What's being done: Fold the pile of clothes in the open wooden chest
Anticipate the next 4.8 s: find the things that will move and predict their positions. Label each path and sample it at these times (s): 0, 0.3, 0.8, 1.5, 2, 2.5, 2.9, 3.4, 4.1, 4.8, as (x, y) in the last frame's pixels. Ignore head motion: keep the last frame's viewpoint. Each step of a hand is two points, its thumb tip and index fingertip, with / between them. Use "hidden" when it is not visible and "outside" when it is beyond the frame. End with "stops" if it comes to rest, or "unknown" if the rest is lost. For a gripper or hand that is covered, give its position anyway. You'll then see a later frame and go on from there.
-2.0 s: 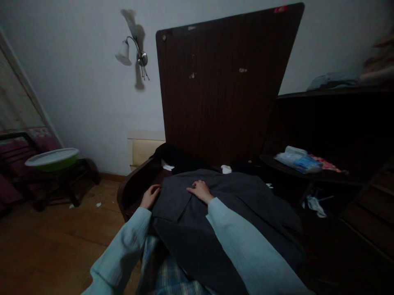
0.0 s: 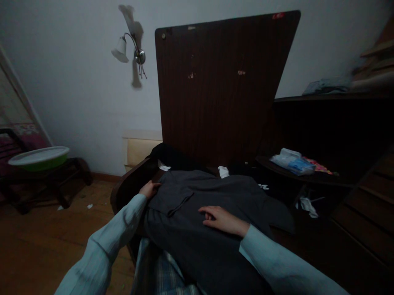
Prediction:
left hand: (154, 192)/(162, 186) (158, 190)/(163, 185) (176, 193)/(174, 184) unknown
right hand: (205, 223)/(199, 213) (225, 226)/(223, 220) (229, 242)/(228, 245) (272, 209)/(279, 213) (290, 207)/(290, 210) (246, 195)/(240, 188) (257, 224)/(257, 225) (236, 184)/(235, 184) (258, 229)/(263, 227) (270, 239)/(262, 234)

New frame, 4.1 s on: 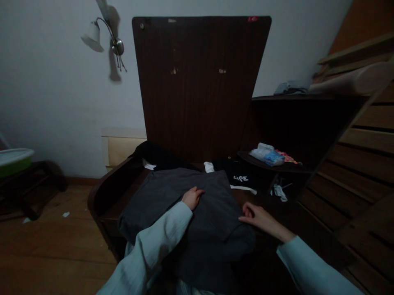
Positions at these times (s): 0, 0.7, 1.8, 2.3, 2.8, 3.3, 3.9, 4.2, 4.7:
left hand: (199, 195)/(204, 193) (197, 191)/(202, 190) (216, 224)/(218, 223) (214, 218)/(213, 206) (212, 220)/(211, 207) (143, 194)/(137, 191) (142, 198)/(134, 199) (141, 193)/(141, 189) (167, 208)/(164, 202)
right hand: (238, 216)/(243, 213) (248, 223)/(242, 220) (244, 224)/(240, 221) (218, 189)/(214, 185) (203, 198)/(199, 193) unknown

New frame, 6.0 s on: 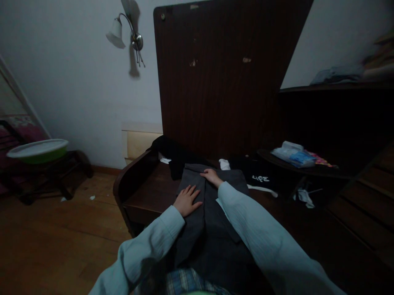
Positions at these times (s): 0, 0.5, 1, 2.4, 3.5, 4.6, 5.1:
dark gray T-shirt: (209, 220) (218, 220) (221, 220) (209, 218) (206, 221) stops
left hand: (202, 202)/(201, 190) (204, 202)/(203, 190) (213, 201)/(215, 194) (207, 181)/(210, 177) (203, 194)/(198, 189) (194, 215)/(195, 209) (214, 211)/(212, 203)
right hand: (201, 175)/(203, 175) (245, 179)/(247, 181) (239, 189)/(241, 187) (237, 293)/(216, 274) (209, 174)/(207, 172) (199, 171)/(199, 175) (209, 169)/(207, 170)

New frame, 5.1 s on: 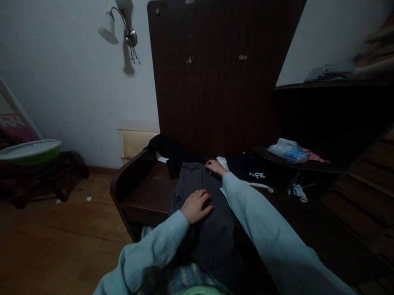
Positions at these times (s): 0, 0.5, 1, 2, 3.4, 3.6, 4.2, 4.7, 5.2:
dark gray T-shirt: (204, 220) (203, 219) (205, 219) (201, 213) (205, 201) stops
left hand: (212, 208)/(210, 201) (213, 209)/(212, 196) (212, 210)/(212, 197) (185, 183)/(185, 183) (194, 208)/(197, 205) (190, 218)/(191, 209) (203, 225)/(202, 225) (182, 198)/(179, 199) (177, 190)/(176, 192)
right hand: (206, 167)/(204, 168) (192, 167)/(193, 165) (188, 168)/(188, 163) (212, 182)/(215, 182) (201, 189)/(200, 184) (196, 195)/(195, 191) (200, 192)/(202, 192) (200, 194)/(197, 190) (203, 190)/(200, 185)

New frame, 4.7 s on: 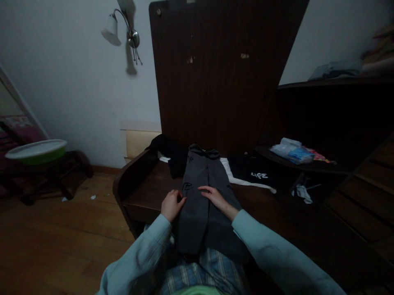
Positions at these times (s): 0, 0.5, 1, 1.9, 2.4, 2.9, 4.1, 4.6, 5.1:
left hand: (184, 197)/(181, 199) (179, 189)/(177, 192) (182, 177)/(183, 180) (188, 168)/(186, 175) (190, 166)/(187, 169) (185, 162)/(186, 165) (185, 188)/(187, 189) (186, 203)/(187, 203) (184, 196)/(186, 197)
right hand: (201, 194)/(198, 190) (204, 190)/(201, 185) (200, 180)/(198, 176) (200, 181)/(198, 176) (200, 181)/(198, 177) (200, 181)/(197, 177) (195, 189)/(193, 187) (201, 214)/(198, 213) (203, 210)/(198, 205)

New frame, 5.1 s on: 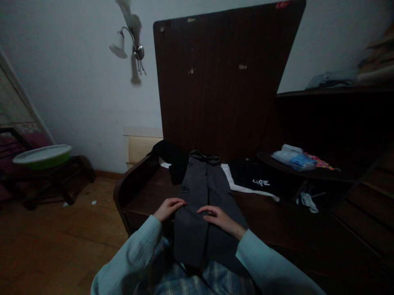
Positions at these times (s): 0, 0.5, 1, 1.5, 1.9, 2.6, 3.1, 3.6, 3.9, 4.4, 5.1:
left hand: (184, 203)/(186, 204) (181, 198)/(180, 189) (179, 196)/(179, 188) (181, 208)/(180, 193) (175, 208)/(182, 200) (206, 214)/(210, 208) (205, 215)/(209, 207) (210, 196)/(217, 189) (209, 197)/(214, 189) (207, 196)/(214, 188) (210, 193)/(214, 188)
right hand: (203, 217)/(199, 212) (198, 205)/(196, 205) (195, 198)/(186, 207) (192, 202)/(185, 209) (201, 218)/(203, 220) (232, 215)/(232, 213) (236, 217)/(234, 216) (226, 217)/(226, 213) (234, 227)/(238, 227) (239, 256)/(234, 251) outside/(229, 294)

